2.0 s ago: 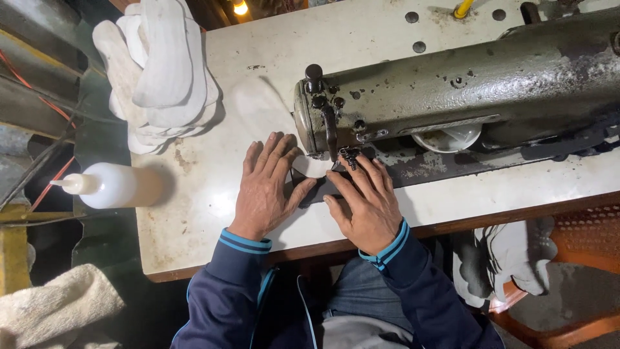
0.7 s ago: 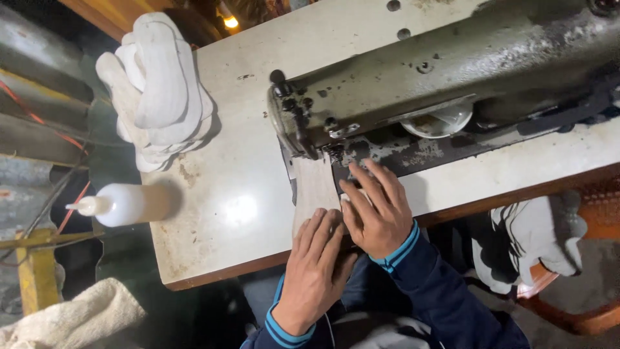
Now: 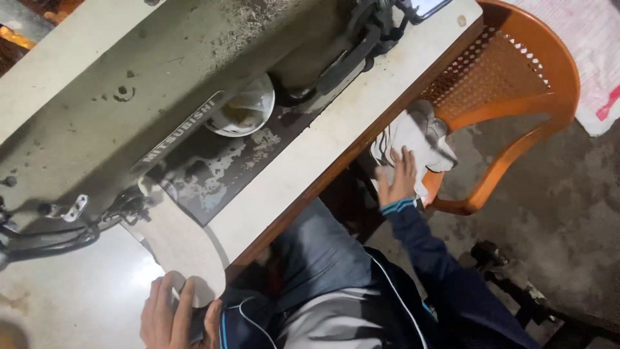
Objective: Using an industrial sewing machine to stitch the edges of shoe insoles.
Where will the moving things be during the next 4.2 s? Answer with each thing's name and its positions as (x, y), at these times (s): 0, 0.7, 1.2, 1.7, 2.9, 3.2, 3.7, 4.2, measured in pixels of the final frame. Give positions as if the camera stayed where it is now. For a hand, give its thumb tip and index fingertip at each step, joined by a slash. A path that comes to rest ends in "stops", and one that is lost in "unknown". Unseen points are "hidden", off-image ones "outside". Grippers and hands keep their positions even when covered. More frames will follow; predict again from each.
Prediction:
white fabric insole: (181, 247) (196, 235) (184, 233) (165, 229) (143, 226) (142, 218) (120, 212) (105, 207)
white fabric insole: (412, 145) (435, 133) (435, 143) (244, 333) (261, 289) (257, 292) (240, 306) (217, 306)
left hand: (219, 298)/(193, 283) (234, 284)/(209, 266) (219, 280)/(196, 266) (207, 277)/(175, 260) (188, 273)/(158, 253) (179, 263)/(150, 245) (160, 252)/(136, 230) (164, 247)/(137, 224)
right hand: (380, 170)/(393, 151) (428, 143)/(431, 140) (442, 149)/(447, 143) outside (260, 278)/(242, 269) (255, 275)/(239, 271) (240, 295)/(223, 283) (217, 277)/(198, 276)

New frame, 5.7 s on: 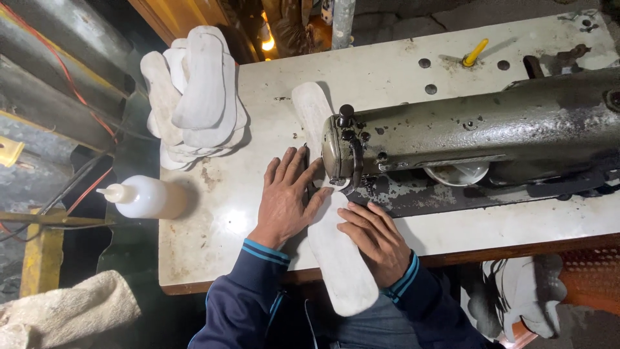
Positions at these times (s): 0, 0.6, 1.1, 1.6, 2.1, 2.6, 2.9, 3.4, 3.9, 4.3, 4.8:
white fabric insole: (318, 134) (320, 124) (310, 115) (309, 109) (323, 111) (311, 115) (290, 127) (197, 99) stops
white fabric insole: (339, 252) (332, 252) (328, 243) (327, 234) (332, 225) (332, 217) (334, 212) (337, 209) (334, 208) (335, 204) (339, 194)
left hand: (327, 190)/(319, 159) (323, 173)/(320, 150) (308, 162)/(308, 139) (315, 162)/(305, 141) (307, 156)/(288, 138) (289, 158)/(293, 148) (254, 158)/(258, 140) (282, 187)/(277, 178) (347, 232)/(335, 196) (351, 227)/(335, 193) (335, 214)/(327, 182)
right hand: (350, 241)/(339, 226) (349, 231)/(338, 217) (347, 231)/(338, 217) (347, 231)/(339, 216) (352, 231)/(342, 217) (353, 232)/(343, 217) (355, 233)/(345, 218) (360, 232)/(348, 219) (368, 227)/(354, 214) (372, 225)/(357, 214) (368, 224)/(361, 212)

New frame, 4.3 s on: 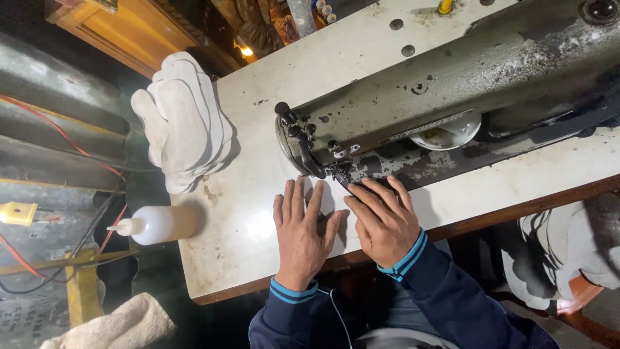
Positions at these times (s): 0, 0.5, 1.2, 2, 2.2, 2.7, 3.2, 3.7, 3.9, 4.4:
white fabric insole: (322, 196) (325, 185) (323, 178) (312, 156) (308, 152) (296, 147) (279, 151) (275, 181) (275, 193) (289, 214)
left hand: (344, 214)/(321, 184) (327, 205)/(314, 175) (312, 191)/(311, 161) (315, 189)/(311, 163) (315, 188)/(312, 165) (314, 186)/(310, 162) (309, 186)/(302, 164) (310, 199)/(300, 180) (312, 205)/(303, 187) (318, 222)/(308, 200)
right hand: (361, 209)/(346, 201) (357, 209)/(348, 199) (338, 221)/(338, 198) (335, 224)/(335, 197) (333, 223)/(335, 195) (329, 224)/(331, 194) (326, 222)/(330, 190) (326, 221)/(331, 189) stops

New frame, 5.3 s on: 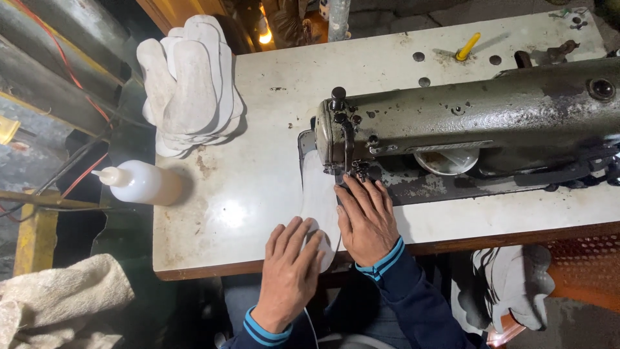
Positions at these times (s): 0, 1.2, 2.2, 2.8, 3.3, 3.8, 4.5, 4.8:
white fabric insole: (319, 207) (320, 192) (317, 174) (314, 165) (313, 158) (310, 152) (304, 152) (300, 153)
left hand: (320, 251)/(320, 232) (320, 244)/(318, 217) (306, 220)/(310, 196) (308, 209)/(310, 186) (317, 204)/(313, 181) (320, 197)/(316, 165) (323, 194)/(315, 160) (323, 193)/(313, 160)

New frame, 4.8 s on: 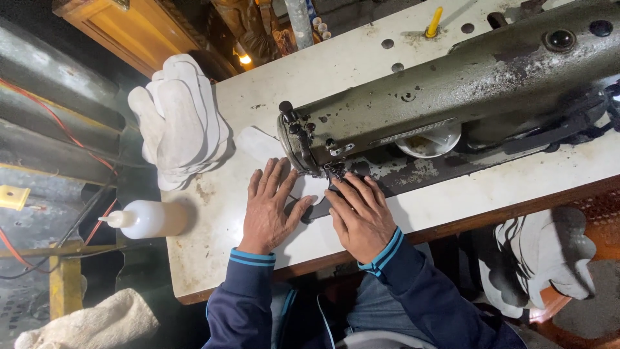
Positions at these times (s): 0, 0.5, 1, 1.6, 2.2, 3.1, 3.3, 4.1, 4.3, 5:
white fabric insole: (283, 165) (277, 182) (280, 207) (314, 218) (321, 213) (317, 202) (318, 199) (315, 191) (314, 187) (313, 168)
left hand: (313, 199)/(299, 168) (314, 203)/(297, 177) (313, 213)/(298, 191) (336, 252)/(318, 221) (357, 267)/(338, 234) (345, 247)/(333, 225) (341, 244)/(329, 221) (335, 232)/(321, 206) (336, 227)/(320, 203) (323, 214)/(312, 191)

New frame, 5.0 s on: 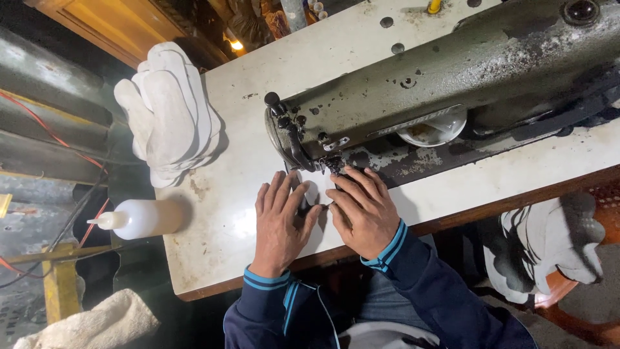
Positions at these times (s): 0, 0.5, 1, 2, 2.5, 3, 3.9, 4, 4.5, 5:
white fabric insole: (308, 161) (305, 141) (299, 134) (287, 212) (315, 207) (314, 196) (313, 189) (313, 186) (310, 180) (309, 174)
left hand: (321, 208)/(309, 185) (303, 184)/(302, 169) (300, 174)/(302, 156) (312, 211)/(308, 196) (333, 225)/(333, 200) (336, 232)/(334, 200) (317, 214)/(309, 189) (316, 212)/(308, 186) (310, 200)/(304, 174) (304, 190)/(300, 170)
right hand: (333, 204)/(329, 193) (329, 207)/(324, 189) (321, 211)/(323, 185) (326, 207)/(328, 184) (339, 201)/(330, 184) (341, 200)/(331, 185) (338, 201)/(330, 187) (337, 202)/(329, 187) (329, 209)/(327, 189) (319, 219)/(326, 190)

